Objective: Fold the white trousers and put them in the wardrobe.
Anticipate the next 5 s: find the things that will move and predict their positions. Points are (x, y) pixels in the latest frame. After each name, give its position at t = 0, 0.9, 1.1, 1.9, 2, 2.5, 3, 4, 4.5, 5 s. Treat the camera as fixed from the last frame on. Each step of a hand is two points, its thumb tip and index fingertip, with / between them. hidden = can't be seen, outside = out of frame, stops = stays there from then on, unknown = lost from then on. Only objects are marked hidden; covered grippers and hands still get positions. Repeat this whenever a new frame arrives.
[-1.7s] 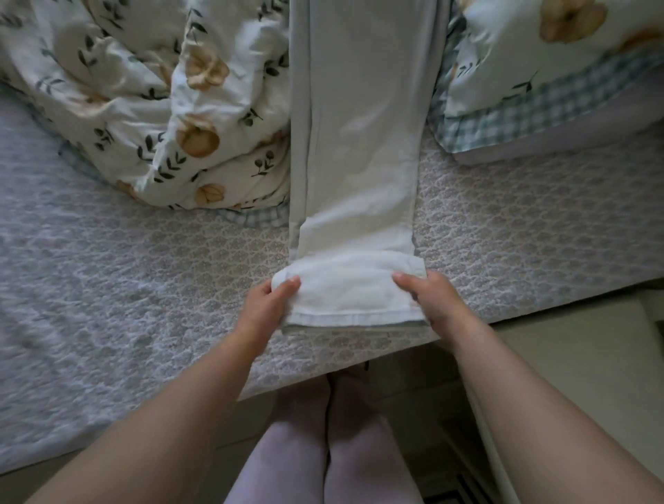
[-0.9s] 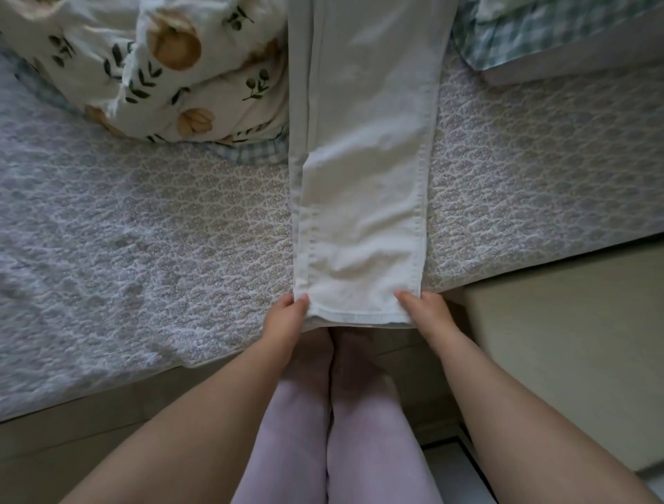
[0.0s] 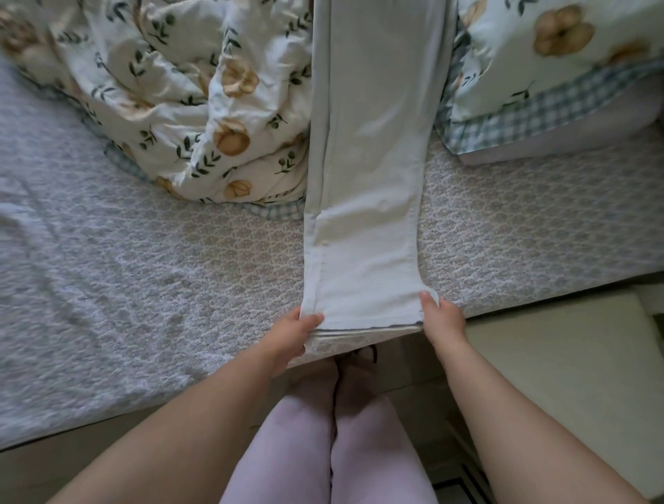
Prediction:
white trousers: (371, 171) outside (402, 30) (383, 142) (380, 179) (375, 229) (374, 234) (379, 154) (377, 174) (376, 186)
left hand: (320, 316)/(326, 314) outside (317, 201)/(310, 210) (325, 273)/(321, 272) (328, 323)/(326, 320) (335, 335)/(336, 317) (331, 347)/(336, 334) (336, 212)/(326, 201) (329, 240)/(311, 214) (327, 263)/(348, 230)
right hand: (425, 292)/(426, 303) outside (455, 213)/(455, 226) (431, 279)/(430, 285) (423, 320)/(424, 325) (419, 329)/(423, 326) (416, 358)/(408, 331) (417, 216)/(422, 212) (410, 245)/(423, 243) (395, 275)/(389, 236)

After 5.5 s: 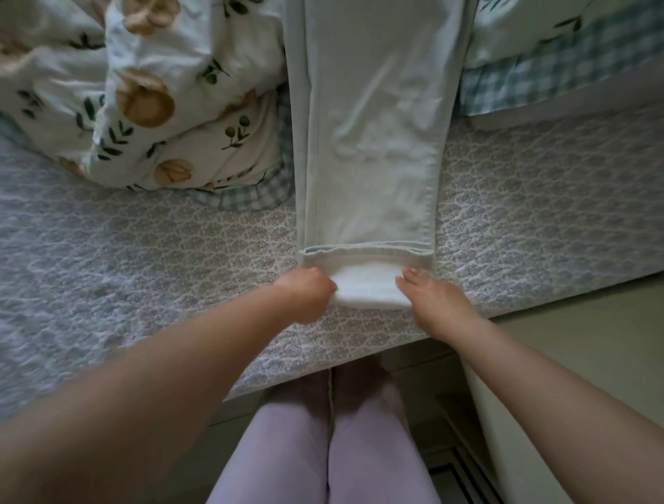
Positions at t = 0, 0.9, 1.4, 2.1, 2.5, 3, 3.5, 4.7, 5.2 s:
white trousers: (371, 151) (373, 176) (369, 171) (368, 181) (367, 190) (366, 199) (368, 147) (366, 113) outside
left hand: (318, 292)/(332, 290) (323, 130)/(303, 127) (307, 132)/(296, 140) (304, 197)/(299, 200) (357, 317)/(357, 276) (348, 331)/(346, 277) (343, 314)/(343, 292) (312, 217)/(302, 216) (324, 170)/(290, 189)
right hand: (419, 298)/(397, 272) (437, 159)/(444, 156) (429, 146)/(430, 155) (375, 230)/(374, 195) (383, 300)/(375, 267) (413, 373)/(407, 307) (424, 313)/(412, 298) (419, 211)/(427, 222) (431, 166)/(440, 185)

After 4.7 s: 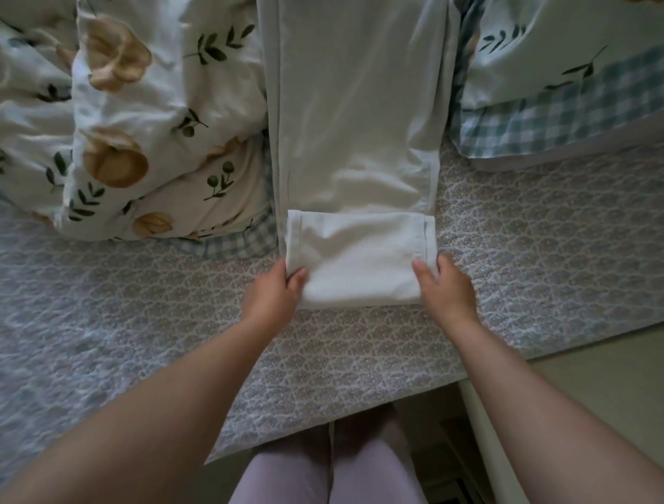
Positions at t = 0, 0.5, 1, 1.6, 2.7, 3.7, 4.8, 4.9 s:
white trousers: (358, 156) (362, 42) outside (370, 176) (375, 222) (371, 232) (375, 230) (374, 240)
left hand: (302, 267)/(292, 264) (309, 235)/(276, 248) outside/(197, 4) (312, 341)/(305, 341) (288, 187)/(289, 193) (374, 396)/(366, 338) (328, 406)/(334, 403) (321, 434)/(327, 426)
right hand: (417, 260)/(425, 269) (428, 225)/(439, 238) outside (434, 320)/(449, 324) (456, 206)/(455, 218) (394, 343)/(395, 312) (444, 401)/(428, 388) (446, 423)/(438, 425)

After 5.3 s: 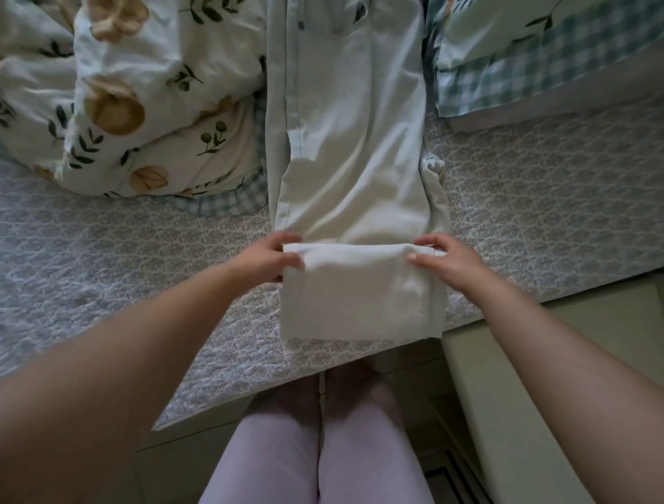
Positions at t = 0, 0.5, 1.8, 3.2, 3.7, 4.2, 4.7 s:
white trousers: (358, 182) (353, 179) (355, 162) (355, 218) (354, 211) (352, 216) (353, 219)
left hand: (302, 264)/(303, 242) (308, 243)/(279, 225) (312, 298)/(325, 278) (281, 143)/(278, 148) (346, 195)/(346, 166) (327, 259)/(324, 224) (285, 358)/(317, 299)
right hand: (409, 257)/(412, 241) (406, 240)/(426, 226) (414, 302)/(389, 281) (406, 150)/(422, 149) (400, 146)/(425, 118) (394, 271)/(398, 240) (409, 321)/(388, 295)

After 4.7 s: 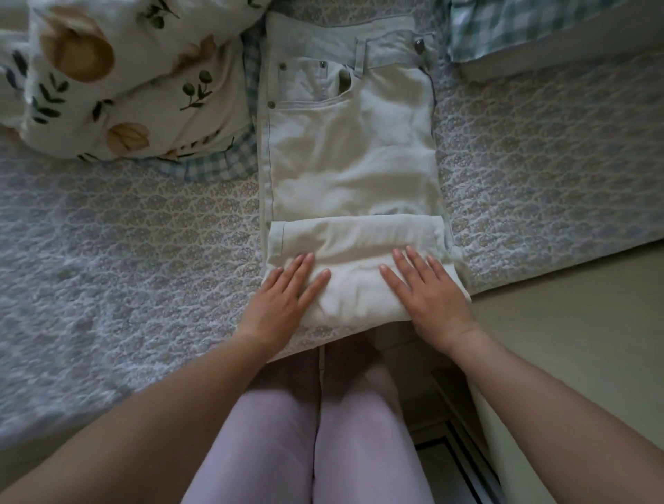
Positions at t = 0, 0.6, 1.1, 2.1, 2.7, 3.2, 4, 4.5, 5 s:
white trousers: (355, 182) (353, 252) (368, 203) (353, 192) (358, 189) (479, 98) hidden hidden hidden
left hand: (285, 332)/(317, 269) (270, 324)/(296, 325) (274, 150)/(267, 129) (306, 190)/(272, 143) (301, 155)/(304, 176) outside unknown
right hand: (416, 290)/(393, 264) (435, 331)/(418, 325) (434, 127)/(441, 102) (395, 177)/(414, 130) (410, 179)/(406, 187) (633, 120)/(554, 128) unknown

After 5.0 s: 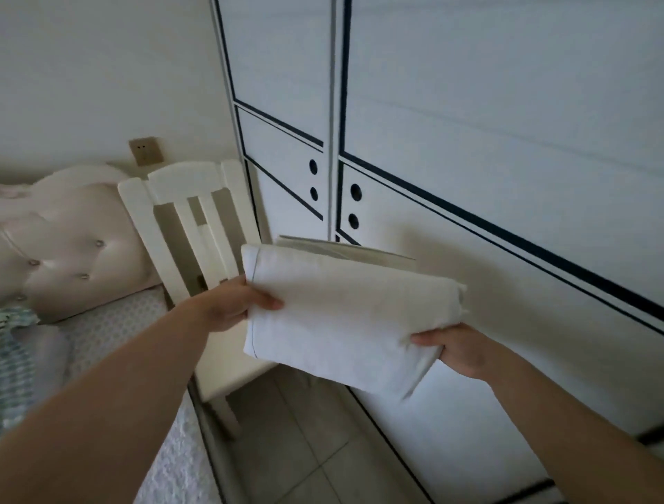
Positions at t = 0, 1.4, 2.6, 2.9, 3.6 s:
white trousers: (348, 317) outside outside outside outside
left hand: (287, 317)/(288, 287) outside outside outside outside
right hand: (416, 353)/(399, 324) outside outside outside outside

